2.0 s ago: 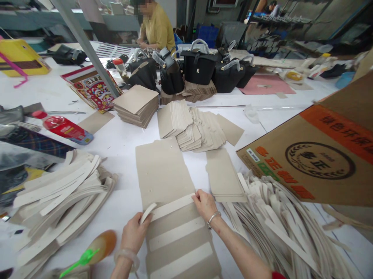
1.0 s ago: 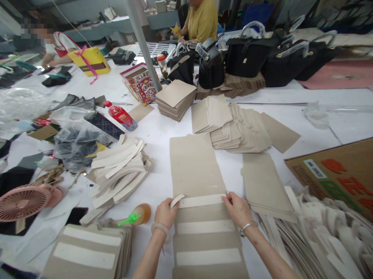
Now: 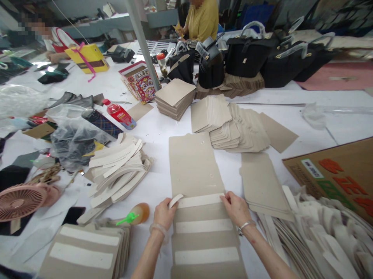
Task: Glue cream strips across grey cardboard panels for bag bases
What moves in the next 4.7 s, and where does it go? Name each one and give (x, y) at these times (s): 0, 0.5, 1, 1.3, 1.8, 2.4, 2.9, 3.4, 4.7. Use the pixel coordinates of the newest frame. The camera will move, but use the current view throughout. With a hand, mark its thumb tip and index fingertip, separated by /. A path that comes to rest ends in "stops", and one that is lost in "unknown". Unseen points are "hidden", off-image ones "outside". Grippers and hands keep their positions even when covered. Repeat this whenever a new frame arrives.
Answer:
cream strip: (175, 200) (175, 199) (174, 198) (175, 198) (175, 197) (174, 197) (175, 197) (174, 197) (181, 211)
left hand: (175, 203)/(174, 206) (175, 201)/(174, 205) (175, 200)/(174, 206) (175, 199)/(173, 205) (175, 199)/(173, 204) (176, 199)/(174, 204) (176, 199)/(174, 204) (176, 199)/(174, 203) (185, 210)/(183, 215)
right hand: (223, 196)/(226, 203) (223, 196)/(226, 203) (223, 196)/(226, 202) (223, 196)/(226, 203) (223, 196)/(226, 203) (223, 196)/(225, 201) (224, 196)/(225, 201) (225, 197)/(226, 201) (197, 201)/(196, 209)

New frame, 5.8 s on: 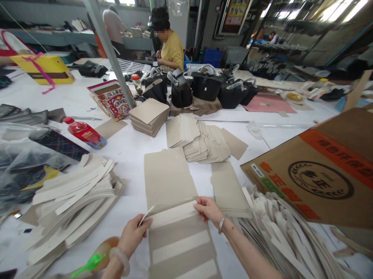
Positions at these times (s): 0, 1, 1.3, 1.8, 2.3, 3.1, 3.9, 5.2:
cream strip: (173, 212) (171, 194) (171, 194) (173, 193) (172, 194) stops
cream strip: (146, 215) (144, 200) (145, 199) (146, 198) (147, 198) (147, 197) (148, 196) (153, 197)
left hand: (153, 219)/(149, 227) (151, 199)/(150, 205) (152, 198)/(150, 205) (151, 198)/(150, 205) (151, 199)/(149, 205) (151, 199)/(149, 207) (153, 198)/(150, 205) (155, 200)/(152, 200)
right hand: (194, 206)/(198, 208) (192, 187)/(193, 191) (192, 186)/(193, 191) (191, 187)/(193, 192) (191, 186)/(193, 192) (192, 187)/(193, 192) (193, 187)/(193, 191) (181, 186)/(182, 191)

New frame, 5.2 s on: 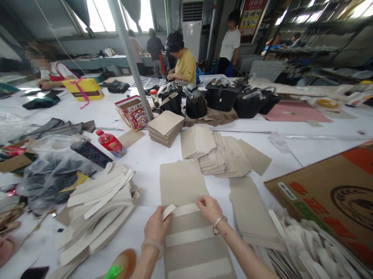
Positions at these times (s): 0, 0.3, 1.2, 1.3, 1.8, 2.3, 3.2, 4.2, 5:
cream strip: (168, 211) (176, 217) (181, 189) stops
left hand: (170, 214)/(167, 214) (181, 221)/(178, 223) (165, 192)/(162, 199) (166, 191)/(163, 198) (166, 192)/(163, 199) (166, 193)/(164, 199) (167, 190)/(165, 198) (167, 189)/(166, 195) (165, 190)/(164, 195)
right hand: (196, 202)/(199, 207) (182, 208)/(185, 214) (202, 184)/(203, 188) stops

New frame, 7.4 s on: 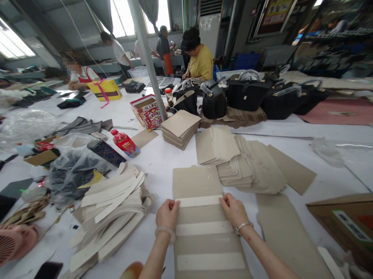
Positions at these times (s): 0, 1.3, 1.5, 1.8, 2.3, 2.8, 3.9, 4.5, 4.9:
cream strip: hidden hidden hidden hidden (98, 204) (168, 267) (195, 178) stops
left hand: (177, 202)/(176, 207) (189, 222)/(191, 206) (176, 226)/(179, 216) (106, 226)/(113, 216) (91, 218)/(98, 217) (134, 261)/(141, 261) (177, 177)/(175, 183) stops
right hand: (222, 198)/(224, 205) (223, 209)/(211, 204) (220, 228)/(215, 220) unknown

